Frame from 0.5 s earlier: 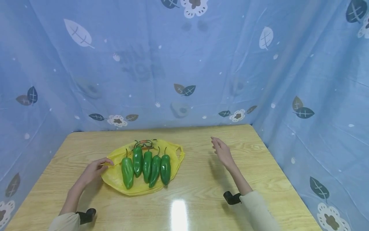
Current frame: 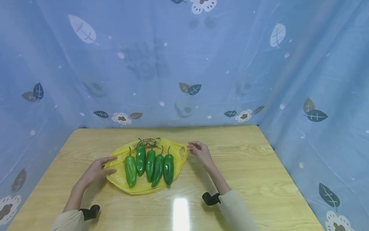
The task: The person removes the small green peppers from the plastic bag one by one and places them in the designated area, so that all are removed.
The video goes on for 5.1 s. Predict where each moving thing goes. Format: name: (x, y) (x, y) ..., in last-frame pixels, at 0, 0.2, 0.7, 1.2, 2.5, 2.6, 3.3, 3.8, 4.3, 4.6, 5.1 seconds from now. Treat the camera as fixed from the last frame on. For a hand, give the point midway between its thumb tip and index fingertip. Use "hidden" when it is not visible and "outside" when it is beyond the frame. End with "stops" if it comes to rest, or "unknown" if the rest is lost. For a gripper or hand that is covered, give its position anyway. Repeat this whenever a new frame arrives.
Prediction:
green pepper: (168, 169) (168, 169) (168, 169) (168, 169) (178, 161) (181, 160) (199, 147) (198, 140) (197, 139) (195, 140) (190, 140)
right hand: (190, 145) (179, 149) (173, 156) (169, 164) (177, 163) (179, 162) (199, 149) (198, 141) (197, 140) (195, 142) (190, 143)

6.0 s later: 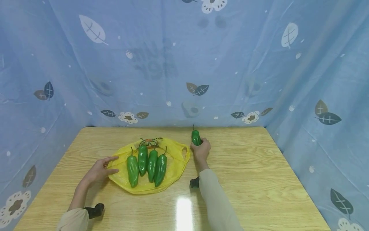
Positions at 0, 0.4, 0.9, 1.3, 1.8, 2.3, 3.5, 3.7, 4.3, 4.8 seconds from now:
right hand: (196, 142) (198, 141) (205, 134) (211, 136) (212, 140) (202, 146) (163, 158) (164, 158) (163, 164) (163, 172)

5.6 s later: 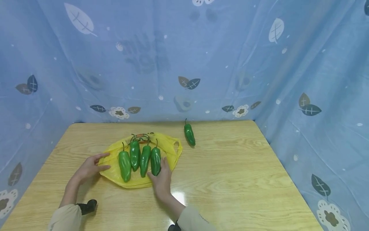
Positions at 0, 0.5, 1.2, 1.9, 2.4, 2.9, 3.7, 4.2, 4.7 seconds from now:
green pepper: (156, 161) (158, 158) (162, 148) (185, 141) (203, 139) (205, 136) (202, 134) stops
right hand: (155, 165) (158, 162) (163, 154) (186, 147) (204, 144) (206, 141) (203, 139) stops

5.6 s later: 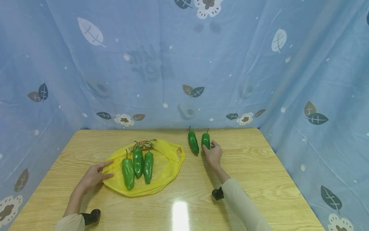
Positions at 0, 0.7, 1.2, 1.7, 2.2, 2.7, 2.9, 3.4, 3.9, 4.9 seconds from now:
green pepper: (148, 167) (148, 167) (148, 167) (148, 167) (148, 167) (149, 164) (149, 164) (148, 163) (150, 161) (155, 161)
right hand: (208, 144) (199, 150) (180, 164) (160, 170) (148, 166) (149, 166) (148, 167) (146, 168) (151, 165) (155, 169)

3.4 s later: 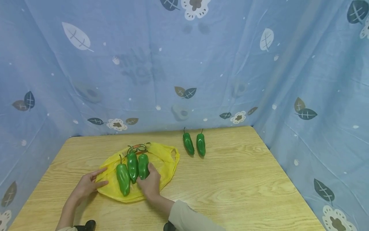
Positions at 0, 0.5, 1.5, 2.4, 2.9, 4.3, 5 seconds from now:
green pepper: (144, 167) (145, 165) (150, 165) (157, 160) (166, 156) (215, 135) (214, 138)
right hand: (141, 173) (147, 169) (151, 173) (158, 167) (168, 163) (217, 140) (217, 142)

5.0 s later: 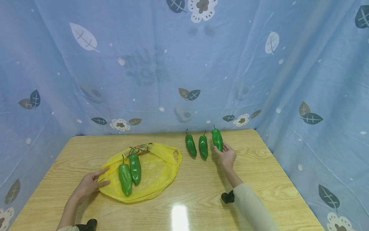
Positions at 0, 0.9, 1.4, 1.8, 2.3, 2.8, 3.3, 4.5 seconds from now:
right hand: (220, 145) (218, 146) (218, 148) (219, 149) (225, 141) (225, 144) (213, 150) (144, 168)

